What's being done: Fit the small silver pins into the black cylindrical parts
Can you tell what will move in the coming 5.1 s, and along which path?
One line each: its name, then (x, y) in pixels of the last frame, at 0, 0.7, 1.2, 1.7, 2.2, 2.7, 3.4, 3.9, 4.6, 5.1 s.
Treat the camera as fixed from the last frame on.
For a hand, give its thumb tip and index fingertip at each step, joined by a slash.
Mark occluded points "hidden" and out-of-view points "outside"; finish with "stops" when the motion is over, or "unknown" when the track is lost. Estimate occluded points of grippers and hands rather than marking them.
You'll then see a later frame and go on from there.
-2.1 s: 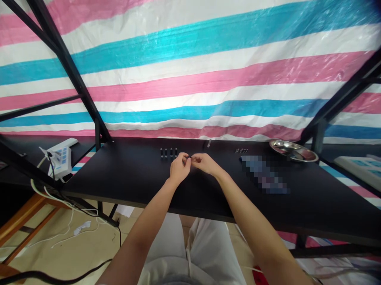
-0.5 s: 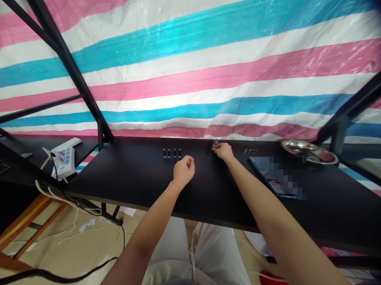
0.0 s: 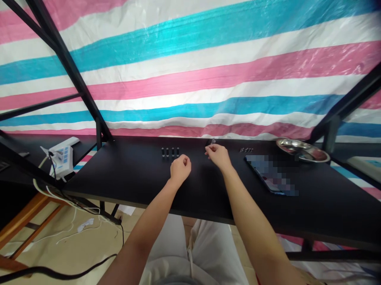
black cylindrical part: (178, 150) (183, 152) (186, 153) (194, 157) (193, 158) (188, 155) (188, 158) (192, 160) (209, 150) (208, 149)
small silver pin: (178, 155) (186, 154) (192, 153) (199, 157) (199, 158) (200, 148) (192, 152) (197, 157) (212, 148) (212, 149)
left hand: (188, 161)/(190, 162) (182, 156)/(177, 145) (186, 156)/(187, 152) (193, 160)/(194, 156) (192, 156)/(192, 164) (189, 155)/(187, 158) (191, 157)/(190, 158) (192, 160)/(192, 160) (192, 163)/(194, 166) (192, 164)/(195, 166)
right hand: (207, 149)/(205, 150) (197, 157)/(194, 157) (197, 156)/(194, 155) (201, 149)/(199, 149) (200, 149)/(199, 150) (205, 146)/(204, 148) (192, 158)/(191, 159) (192, 165)/(193, 164) (208, 151)/(209, 152) (211, 153)/(210, 152)

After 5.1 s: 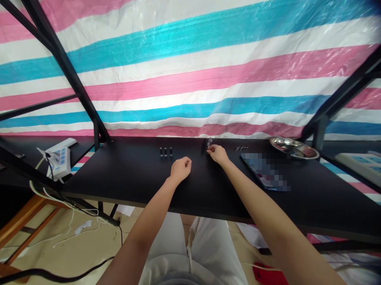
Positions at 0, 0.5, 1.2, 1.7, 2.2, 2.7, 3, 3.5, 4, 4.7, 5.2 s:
black cylindrical part: (171, 150) (171, 150) (174, 152) (176, 153) (183, 157) (183, 158) (184, 159) (184, 159) (186, 159) (181, 156) (184, 157)
small silver pin: (171, 155) (171, 155) hidden hidden (186, 160) (186, 160) (187, 160) (187, 161) (190, 159) (191, 157) (194, 153)
left hand: (190, 162)/(192, 164) (190, 162)/(192, 164) (178, 156)/(169, 144) (177, 155)/(179, 152) (183, 158)/(185, 156) (183, 159)/(185, 157) (184, 159)/(186, 157) (183, 159)/(185, 158) (184, 158)/(186, 156) (183, 152)/(183, 154) (187, 156)/(186, 156)
right hand: (208, 151)/(207, 151) (209, 150)/(210, 151) (213, 150)/(213, 152) (212, 151)/(212, 154) (213, 155)/(215, 155) (212, 152)/(212, 151) (209, 151)/(210, 150) (209, 153)/(212, 151) (192, 160)/(190, 156) (194, 159)/(192, 158) (196, 158)/(194, 157)

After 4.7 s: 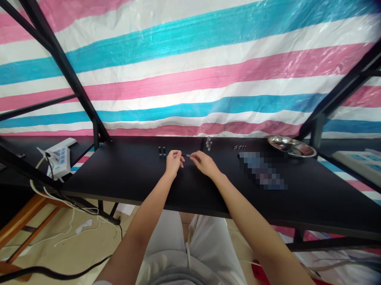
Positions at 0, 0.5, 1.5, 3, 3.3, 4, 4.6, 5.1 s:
black cylindrical part: (179, 154) (182, 156) (204, 151) (203, 149) (203, 149) (203, 149) hidden hidden
small silver pin: (189, 156) (192, 151) (208, 150) (211, 151) (210, 150) (210, 150) hidden hidden
black cylindrical part: (164, 149) (164, 149) (164, 149) hidden hidden (174, 153) (187, 154) (189, 155)
small silver pin: (164, 154) (164, 154) (164, 154) hidden hidden (179, 153) (193, 155) (194, 155)
left hand: (181, 151)/(180, 153) (185, 154)/(184, 154) (187, 161)/(189, 162) (175, 154)/(164, 144) unknown
right hand: (192, 158)/(190, 157) (194, 157)/(192, 156) (204, 152)/(205, 154) (210, 154)/(212, 155) (208, 152)/(210, 158) (197, 155)/(200, 160) (197, 152)/(195, 150) (197, 151)/(194, 150)

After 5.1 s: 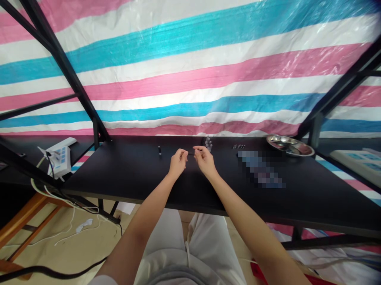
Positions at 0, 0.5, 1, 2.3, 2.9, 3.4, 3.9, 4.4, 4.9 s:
black cylindrical part: (188, 154) (184, 155) (186, 153) (203, 154) (202, 152) (202, 152) (202, 152) (202, 152) hidden
small silver pin: (193, 154) (191, 155) (192, 153) (208, 154) (211, 153) (210, 155) (210, 156) (210, 152) (210, 152)
black cylindrical part: (160, 148) (160, 148) (160, 148) (160, 148) (160, 148) (160, 148) (160, 148) (164, 150) (188, 156)
small silver pin: (160, 154) (160, 154) (160, 154) (160, 154) (160, 154) hidden hidden hidden (193, 157)
left hand: (187, 152)/(187, 156) (180, 148)/(180, 161) (190, 155)/(188, 154) (186, 160)/(188, 154) (176, 153)/(164, 141) (168, 152)/(154, 150) (168, 151)/(156, 149) (170, 148)/(167, 148) (191, 157)/(191, 153)
right hand: (196, 150)/(193, 149) (195, 151)/(192, 150) (194, 152)/(192, 150) (202, 155)/(204, 157) (210, 153)/(210, 154) (209, 156)/(210, 156) (209, 158)/(211, 157) (204, 155)/(210, 163) (198, 152)/(198, 160)

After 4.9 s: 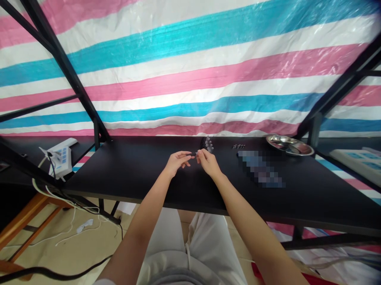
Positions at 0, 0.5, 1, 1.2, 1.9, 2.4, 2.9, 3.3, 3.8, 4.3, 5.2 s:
black cylindrical part: (188, 155) (189, 155) (188, 155) (187, 155) (180, 150) (180, 151) (202, 156) (202, 157) (203, 157) (202, 156) (199, 152)
small silver pin: (193, 157) (194, 155) (194, 155) (193, 155) (190, 151) (198, 157) (210, 158) (210, 159) (210, 159) (210, 159) (206, 156)
left hand: (191, 157)/(191, 153) (190, 153)/(191, 155) (187, 150)/(187, 162) (186, 148)/(186, 162) (184, 147)/(183, 151) (186, 151)/(184, 153) (205, 158)/(203, 156) (205, 160)/(202, 159) (205, 158)/(206, 151) (204, 156)/(204, 155) (202, 151)/(203, 150)
right hand: (198, 151)/(198, 159) (197, 151)/(200, 161) (196, 151)/(199, 161) (195, 152)/(197, 162) (195, 154)/(193, 153) (200, 164)/(201, 164) (210, 159)/(212, 159) (210, 159)/(212, 159) (210, 160)/(212, 159) (210, 159)/(211, 159) (205, 160)/(206, 160)

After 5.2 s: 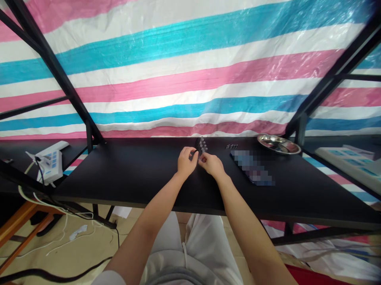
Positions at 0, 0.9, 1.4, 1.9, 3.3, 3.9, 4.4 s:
black cylindrical part: hidden hidden hidden hidden (197, 151) (180, 150) (182, 153)
small silver pin: (204, 153) (204, 153) (204, 153) (204, 153) (204, 153) (204, 154) (195, 153)
black cylindrical part: (193, 154) (195, 154) (186, 153) (155, 152) stops
small silver pin: (201, 158) (199, 156) (190, 157) hidden (158, 156) stops
left hand: (196, 153)/(197, 152) (197, 156)/(196, 155) (189, 156)/(186, 156) (158, 155)/(157, 156) (195, 157)/(198, 153) (180, 151)/(178, 152) (184, 154)/(183, 154)
right hand: (200, 161)/(200, 161) (198, 158)/(200, 159) (190, 160)/(188, 155) (198, 155)/(195, 151) (206, 157)/(208, 155) (203, 156)/(205, 155) (196, 157)/(197, 159)

